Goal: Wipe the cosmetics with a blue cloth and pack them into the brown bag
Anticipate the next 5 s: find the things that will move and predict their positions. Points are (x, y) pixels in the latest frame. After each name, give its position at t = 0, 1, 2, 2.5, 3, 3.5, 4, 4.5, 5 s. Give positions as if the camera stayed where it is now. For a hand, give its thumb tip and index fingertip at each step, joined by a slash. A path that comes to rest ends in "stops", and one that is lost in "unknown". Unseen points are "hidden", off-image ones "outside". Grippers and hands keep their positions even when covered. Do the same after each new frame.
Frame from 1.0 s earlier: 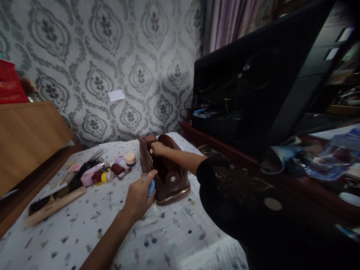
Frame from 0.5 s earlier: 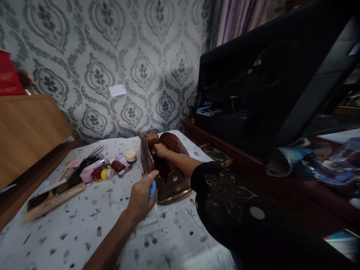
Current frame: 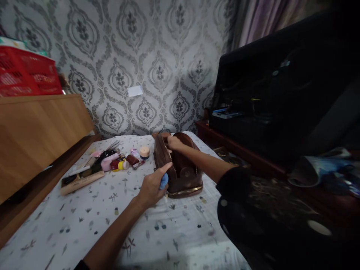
blue cloth: (164, 181) hidden (118, 171) (117, 171) (120, 174) (125, 182) (120, 178) (115, 174) (111, 170)
small bottle with yellow cap: (123, 165) (123, 165) (123, 170) (122, 176) (127, 183) (134, 180) (133, 183) (129, 184) (129, 183)
left hand: (163, 182)/(169, 164) (113, 173)/(118, 159) (117, 172)/(122, 167) (118, 171)/(122, 167) (124, 172)/(126, 172) (125, 168)/(128, 169) (130, 170)/(129, 179) (116, 168)/(117, 162) (113, 168)/(114, 167)
right hand: (164, 139)/(167, 139) (132, 181)/(128, 180) (132, 180)/(129, 179) (130, 182)/(128, 177) (124, 189)/(125, 180) (131, 185)/(131, 178) (130, 189)/(129, 181) stops

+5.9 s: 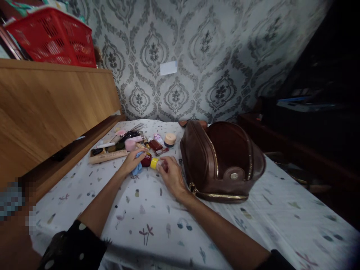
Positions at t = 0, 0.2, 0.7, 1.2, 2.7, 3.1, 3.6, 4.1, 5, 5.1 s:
blue cloth: (137, 167) (137, 168) (142, 167) (145, 171) (145, 171) (142, 170) (150, 164) (141, 173) (149, 161) (149, 161)
small bottle with yellow cap: (157, 164) (155, 165) (156, 154) stops
red jar with gold lid: (146, 160) (146, 162) (147, 176) (154, 171) (158, 166) (156, 166) (158, 171) (152, 171) (160, 166) (161, 164)
left hand: (146, 152)/(147, 153) (148, 154)/(149, 156) (152, 153)/(151, 159) (151, 153)/(153, 159) (150, 174)/(149, 163) (146, 164)/(147, 164) (155, 167)/(158, 165) (147, 157)/(144, 166) (152, 167)/(155, 170) (151, 168)/(153, 171)
right hand: (160, 166)/(158, 161) (158, 169)/(154, 169) (144, 178)/(147, 170) (149, 179)/(151, 166) (154, 171)/(156, 162) (153, 172)/(154, 159) (154, 175)/(152, 164) (151, 177)/(149, 164) (151, 172)/(153, 162) (152, 170)/(155, 160)

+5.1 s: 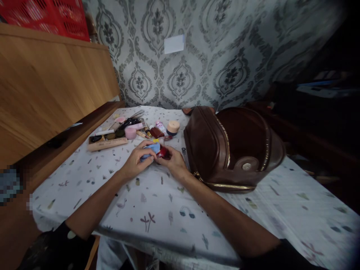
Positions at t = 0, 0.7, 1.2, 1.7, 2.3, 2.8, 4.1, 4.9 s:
blue cloth: (152, 149) (159, 146) (150, 148) (146, 153) (145, 157) (147, 155) (149, 156) (154, 154)
red jar with gold lid: (164, 152) (168, 152) (164, 148) (154, 152) (157, 156) (155, 156) (156, 157) (163, 156)
left hand: (154, 156)/(156, 160) (150, 155)/(159, 158) (155, 155)/(157, 147) (158, 160)/(155, 144) (154, 155)/(155, 146) (159, 162)/(158, 147) (159, 164)/(159, 147) (157, 156)/(162, 150)
right hand: (154, 158)/(157, 149) (158, 155)/(160, 149) (159, 150)/(161, 144) (159, 148)/(155, 146) (157, 150)/(155, 150) (156, 150)/(157, 153) (159, 151)/(157, 150) (161, 149)/(161, 149)

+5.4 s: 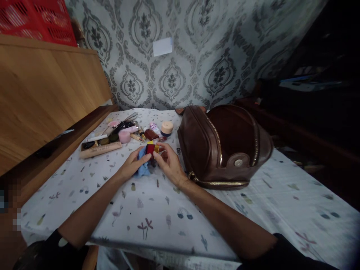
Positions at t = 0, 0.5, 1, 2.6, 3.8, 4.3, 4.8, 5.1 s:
blue cloth: (143, 165) (142, 169) (140, 169) (193, 160) (194, 162) (194, 164) (195, 165) (185, 162)
red jar with gold lid: (153, 150) (153, 151) (152, 152) (207, 134) (204, 135) (216, 137) (216, 137) hidden
left hand: (151, 154)/(153, 147) (149, 151)/(153, 148) (142, 140)/(151, 152) (196, 142)/(201, 134) (197, 142)/(200, 134) (197, 145)/(199, 133) (198, 146)/(202, 133) (187, 151)/(190, 137)
right hand: (154, 153)/(155, 145) (151, 157)/(153, 141) (147, 159)/(149, 140) (195, 132)/(198, 128) (195, 137)/(198, 133) (224, 102)/(217, 108) (237, 183)/(221, 180) (185, 191)/(177, 190)

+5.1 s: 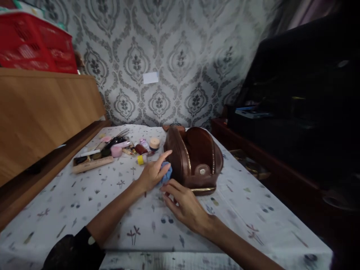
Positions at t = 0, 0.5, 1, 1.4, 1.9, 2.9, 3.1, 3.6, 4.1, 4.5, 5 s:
blue cloth: (166, 173) (137, 165) (138, 166) (137, 167) (136, 169) (129, 158) (124, 171) (129, 168) (124, 172) (125, 172) (127, 171)
dark red bottle with white cap: (141, 149) (141, 149) (141, 149) (141, 149) (141, 149) (134, 148) (131, 157) (136, 163) stops
left hand: (168, 163)/(170, 152) (137, 157)/(138, 153) (140, 158)/(141, 159) (139, 157)/(141, 159) (138, 157)/(140, 160) (137, 146)/(133, 150) (135, 161)/(127, 160) (138, 172)/(131, 166) (120, 157)/(123, 163) (123, 159)/(124, 161) (129, 154)/(131, 161)
right hand: (165, 196)/(160, 196) (147, 180)/(142, 179) (147, 180)/(142, 179) (147, 180)/(143, 179) (147, 179)/(143, 179) (148, 180)/(144, 180) (147, 179)/(143, 175) (145, 180)/(143, 172) (138, 175)/(137, 167) (134, 171)/(132, 159) (134, 170)/(134, 159)

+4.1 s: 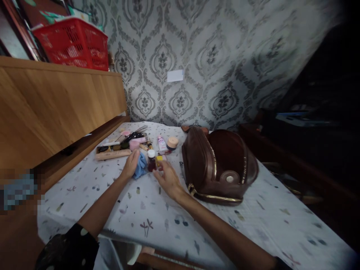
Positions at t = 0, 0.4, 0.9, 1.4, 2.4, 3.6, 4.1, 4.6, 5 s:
blue cloth: (141, 166) (142, 165) (144, 165) (144, 169) (144, 159) (145, 161) (145, 162) (145, 159) (150, 164)
dark red bottle with white cap: (151, 161) (152, 159) (153, 160) (154, 164) (152, 165) (154, 167) (154, 166) (156, 166) (161, 164)
left hand: (139, 151)/(141, 157) (142, 153)/(142, 155) (148, 149)/(149, 156) (149, 153)/(152, 158) (154, 158)/(153, 157) (153, 158)/(153, 158) (156, 160)/(153, 158) (154, 159)/(151, 157) (156, 161)/(157, 161)
right hand: (154, 171)/(154, 163) (150, 166)/(150, 154) (151, 165)/(152, 154) (151, 167)/(153, 160) (150, 168)/(151, 164) (146, 171)/(154, 162) (145, 173)/(154, 162) (152, 168)/(155, 165) (154, 164)/(157, 162)

